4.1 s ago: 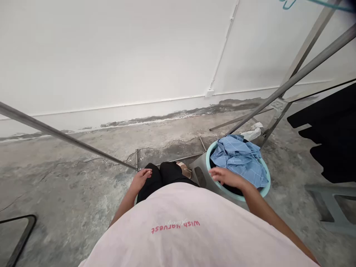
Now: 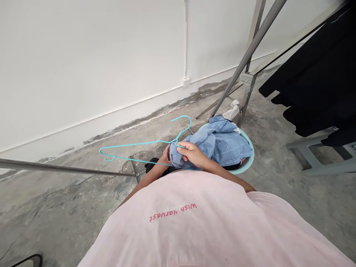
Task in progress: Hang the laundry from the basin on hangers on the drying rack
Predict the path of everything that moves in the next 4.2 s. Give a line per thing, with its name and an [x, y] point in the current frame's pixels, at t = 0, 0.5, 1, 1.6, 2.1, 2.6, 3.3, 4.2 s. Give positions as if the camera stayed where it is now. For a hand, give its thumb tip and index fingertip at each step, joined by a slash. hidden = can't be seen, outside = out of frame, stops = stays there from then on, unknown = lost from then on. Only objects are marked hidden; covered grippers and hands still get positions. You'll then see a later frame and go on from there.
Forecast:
light blue checked shirt: [214, 146] [199, 145] [190, 145] [198, 146] [204, 147] [207, 147] [207, 145] [170, 142]
teal hanger: [167, 147] [180, 139] [221, 128] [218, 135] [199, 132] [191, 131] [178, 131] [217, 90]
right hand: [175, 149]/[178, 154] [189, 137]/[187, 139] [203, 135]/[203, 136] [175, 155]/[176, 142] [181, 147]/[189, 141] unknown

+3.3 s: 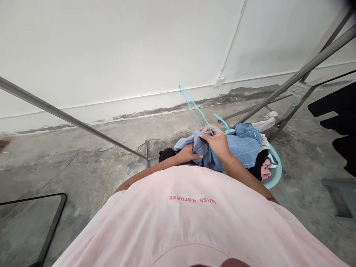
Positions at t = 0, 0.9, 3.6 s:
light blue checked shirt: [234, 149] [200, 134] [175, 145]
teal hanger: [207, 126] [275, 91] [227, 145]
left hand: [203, 156]/[203, 146] [166, 127]/[170, 120] [182, 111]/[180, 116]
right hand: [200, 134]/[203, 135] [276, 107]/[287, 113] [234, 146]/[238, 156]

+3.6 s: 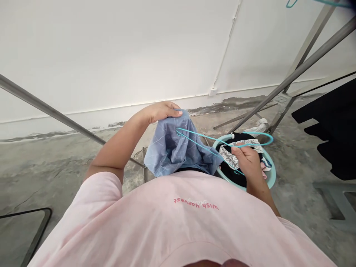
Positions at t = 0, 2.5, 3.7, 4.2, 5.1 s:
light blue checked shirt: [178, 147] [175, 120] [186, 150] [184, 142] [182, 147]
teal hanger: [225, 147] [155, 86] [179, 131] [183, 123] [183, 133]
left hand: [185, 116]/[183, 121] [138, 85]/[140, 82] [148, 128]/[151, 116] [140, 113]/[137, 114] [143, 128]/[143, 128]
right hand: [232, 148]/[236, 158] [230, 87]/[223, 94] [224, 156]/[219, 148] [217, 152]/[215, 145] [221, 158]/[224, 157]

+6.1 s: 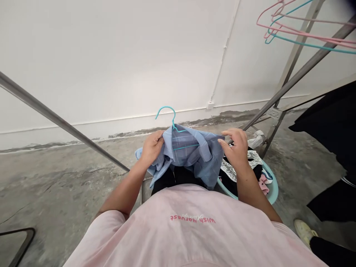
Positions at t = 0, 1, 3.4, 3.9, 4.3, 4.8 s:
light blue checked shirt: [186, 154] [175, 148] [101, 98] [146, 141] stops
teal hanger: [175, 137] [175, 121] hidden hidden hidden hidden
left hand: [165, 137]/[170, 137] [153, 121]/[165, 118] [151, 170]/[157, 165] [157, 176]/[155, 174] [177, 190]/[180, 190] [177, 186]/[180, 182]
right hand: [220, 141]/[220, 137] [205, 137]/[209, 135] [135, 156]/[140, 118] unknown

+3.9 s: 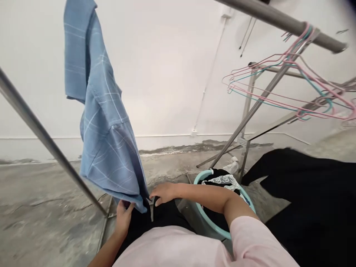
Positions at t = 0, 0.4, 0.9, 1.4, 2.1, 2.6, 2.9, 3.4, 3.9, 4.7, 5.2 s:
pink hanger: hidden hidden [294, 80] [288, 71] [233, 169] [229, 185] [213, 196] [202, 211] [208, 173] [182, 178] [177, 183]
black garment with white lace collar: [221, 185] [221, 185] [221, 185] [221, 185] [221, 185] [221, 185] [221, 185] [216, 177] [215, 171] [212, 188] [212, 188]
left hand: [134, 200]/[132, 199] [156, 218]/[160, 218] [157, 212]/[161, 208] [153, 211]/[157, 209] [161, 218]/[168, 205] [145, 183]/[144, 182] [154, 193]/[157, 191] [151, 199]/[153, 198] [153, 200]/[154, 199] [171, 202]/[171, 203] unknown

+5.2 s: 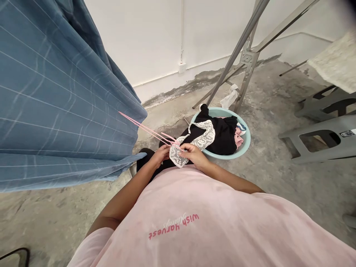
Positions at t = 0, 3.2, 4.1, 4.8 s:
pink hanger: [164, 138] [192, 129] [225, 96] [188, 132]
black garment with white lace collar: [203, 136] hidden [175, 136] [174, 131]
right hand: [178, 154]/[180, 153] [215, 126]/[213, 135] [237, 136]/[217, 146] [210, 139]/[209, 144]

